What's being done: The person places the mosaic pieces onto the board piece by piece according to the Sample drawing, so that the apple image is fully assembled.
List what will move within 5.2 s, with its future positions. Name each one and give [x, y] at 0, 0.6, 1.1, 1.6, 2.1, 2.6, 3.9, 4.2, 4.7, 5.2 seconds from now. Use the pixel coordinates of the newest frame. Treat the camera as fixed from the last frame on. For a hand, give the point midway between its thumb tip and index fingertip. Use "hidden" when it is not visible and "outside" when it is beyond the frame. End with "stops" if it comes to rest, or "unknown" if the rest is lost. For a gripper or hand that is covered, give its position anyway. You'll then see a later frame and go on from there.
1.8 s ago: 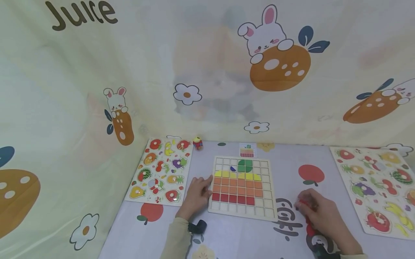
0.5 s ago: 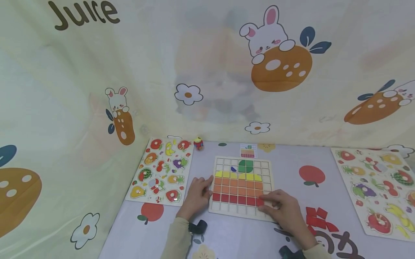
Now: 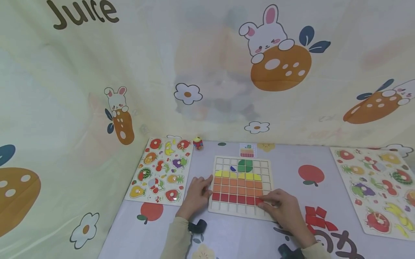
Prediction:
red quarter-circle mosaic tile: [311, 229] [311, 229] [305, 220] [297, 218] [296, 216] [295, 210] [252, 184] [241, 186] [216, 198] [214, 204]
right hand: [264, 198] [302, 205] [305, 214] [304, 216] [297, 215] [297, 207] [257, 181] [245, 184] [222, 198] [218, 202]

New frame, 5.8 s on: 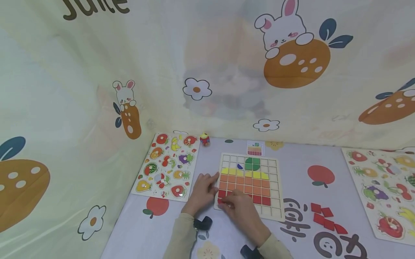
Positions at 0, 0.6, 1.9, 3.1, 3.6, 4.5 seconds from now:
red square mosaic tile: [316, 208] [316, 208] [316, 209] [253, 198] [230, 203] [230, 204]
right hand: [226, 201] [227, 200] [314, 203] [259, 195] [235, 202] [237, 202]

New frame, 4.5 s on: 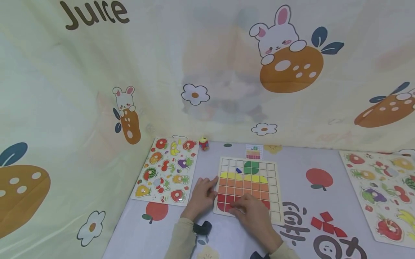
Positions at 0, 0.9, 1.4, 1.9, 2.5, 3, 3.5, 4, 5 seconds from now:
red square mosaic tile: [316, 223] [317, 223] [316, 216] [302, 210] [264, 204] [241, 210] stops
right hand: [236, 206] [316, 217] [315, 214] [302, 207] [270, 203] [248, 208] [244, 208] [244, 208] [327, 224]

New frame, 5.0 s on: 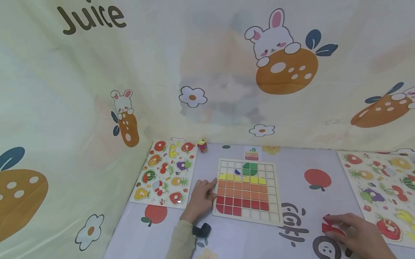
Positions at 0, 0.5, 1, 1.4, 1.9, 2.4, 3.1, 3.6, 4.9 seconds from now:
red square mosaic tile: [327, 228] [327, 227] [319, 210] [281, 202] [250, 213] [246, 215] stops
right hand: [326, 224] [326, 227] [319, 205] [286, 200] [256, 211] [253, 213] [253, 210] [249, 208] [328, 216]

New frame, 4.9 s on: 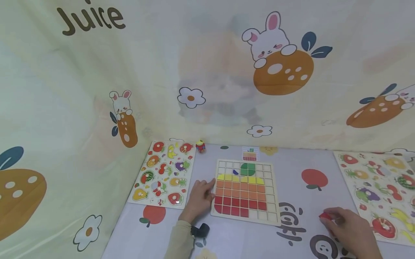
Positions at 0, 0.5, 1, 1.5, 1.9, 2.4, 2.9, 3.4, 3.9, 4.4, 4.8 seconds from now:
red square mosaic tile: [326, 217] [317, 209] [267, 206] [255, 213] stops
red quarter-circle mosaic tile: [335, 232] [335, 232] [335, 232] [335, 232] [335, 232] [335, 232] [335, 231] [334, 229] [310, 217] [283, 207] [271, 210]
right hand: [325, 215] [315, 204] [271, 204] [259, 211] [261, 211] [265, 209] [331, 225] [329, 231] [307, 214] [284, 206] [271, 208]

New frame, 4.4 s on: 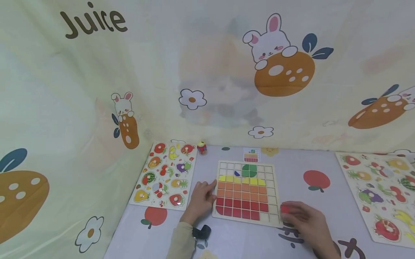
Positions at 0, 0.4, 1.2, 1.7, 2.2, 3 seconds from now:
red quarter-circle mosaic tile: [285, 209] [273, 212] [266, 214] [263, 216] stops
right hand: [286, 207] [273, 209] [270, 211] [269, 210] [270, 211] [273, 205]

